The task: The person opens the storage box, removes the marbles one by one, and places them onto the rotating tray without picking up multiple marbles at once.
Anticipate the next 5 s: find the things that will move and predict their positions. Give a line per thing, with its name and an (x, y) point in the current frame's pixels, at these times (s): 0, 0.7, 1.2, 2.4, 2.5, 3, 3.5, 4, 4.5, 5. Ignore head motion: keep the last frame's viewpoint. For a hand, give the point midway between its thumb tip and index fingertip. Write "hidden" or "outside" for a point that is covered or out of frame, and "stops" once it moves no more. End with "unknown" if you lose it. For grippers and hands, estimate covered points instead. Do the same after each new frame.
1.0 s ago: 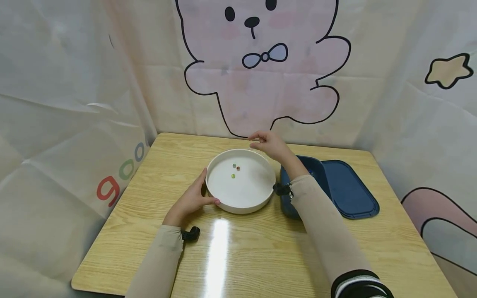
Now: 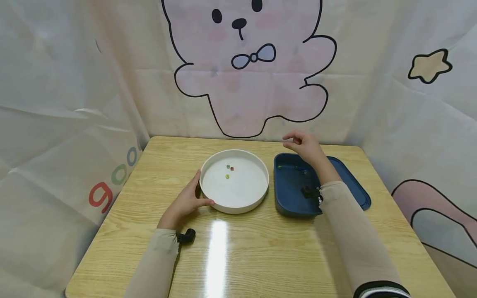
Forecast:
pale yellow marble: hidden (280, 166) (280, 165) (278, 158) (277, 157) (272, 152) (255, 151) (237, 155) (229, 164) (230, 168)
right hand: (286, 142) (286, 159) (283, 166) (281, 160) (281, 159) (274, 152) (257, 151) (239, 156) (233, 164) (232, 166)

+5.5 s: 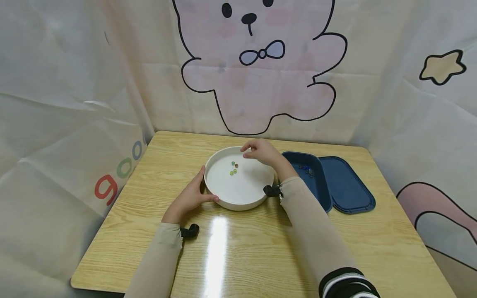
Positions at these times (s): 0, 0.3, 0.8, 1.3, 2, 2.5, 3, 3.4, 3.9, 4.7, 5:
reddish-brown marble: hidden hidden hidden (303, 167) (303, 167) (303, 167) (303, 167) (308, 171) (306, 166) (302, 148) (292, 148)
right hand: (245, 154) (256, 151) (278, 146) (298, 143) (316, 153) (310, 165) (310, 170) (312, 173) (311, 167) (305, 149) (295, 148)

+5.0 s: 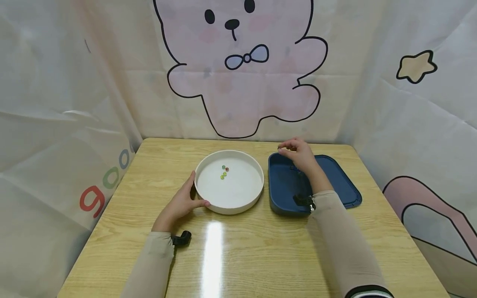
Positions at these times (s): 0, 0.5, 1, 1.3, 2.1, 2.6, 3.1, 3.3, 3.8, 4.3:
reddish-brown marble: (279, 149) (259, 147) (241, 154) (237, 157) (235, 160) (235, 171) stops
right hand: (282, 149) (261, 148) (244, 155) (239, 158) (238, 159) (246, 150) (267, 146) (275, 146) (287, 150) (296, 154)

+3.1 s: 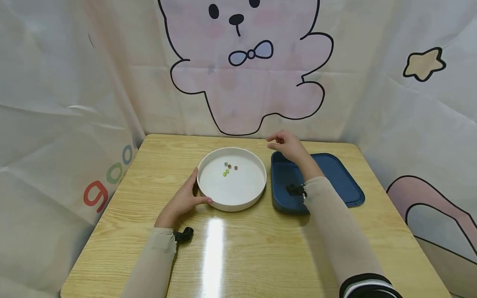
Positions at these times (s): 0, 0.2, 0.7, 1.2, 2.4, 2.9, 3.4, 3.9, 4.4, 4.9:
reddish-brown marble: hidden hidden hidden hidden hidden hidden hidden (303, 173) (301, 172) (302, 161)
right hand: (271, 143) (278, 144) (290, 148) (300, 153) (302, 166) (304, 167) (304, 168) (305, 174) (306, 173) (306, 162)

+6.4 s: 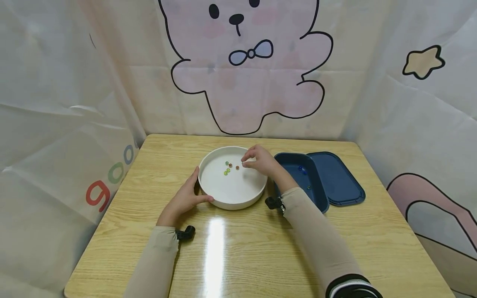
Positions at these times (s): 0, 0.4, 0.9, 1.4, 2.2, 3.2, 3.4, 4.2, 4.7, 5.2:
reddish-brown marble: (243, 163) (236, 165) (232, 168) (234, 175) stops
right hand: (245, 164) (238, 166) (235, 169) (242, 158) (287, 153) (317, 167) (317, 167) (309, 168) (308, 172) (307, 161)

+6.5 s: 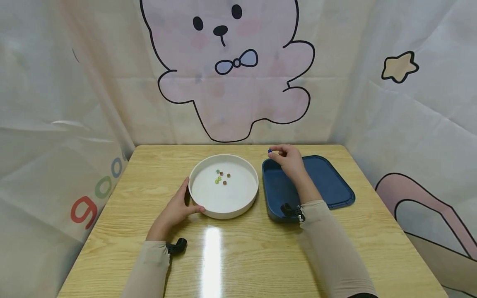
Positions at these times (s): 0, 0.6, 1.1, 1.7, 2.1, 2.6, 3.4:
blue marble: (270, 151) (252, 154) (235, 159) (224, 164) (222, 169) (222, 178) (222, 178)
right hand: (273, 152) (255, 155) (237, 160) (226, 166) (225, 170) (228, 159) (264, 151)

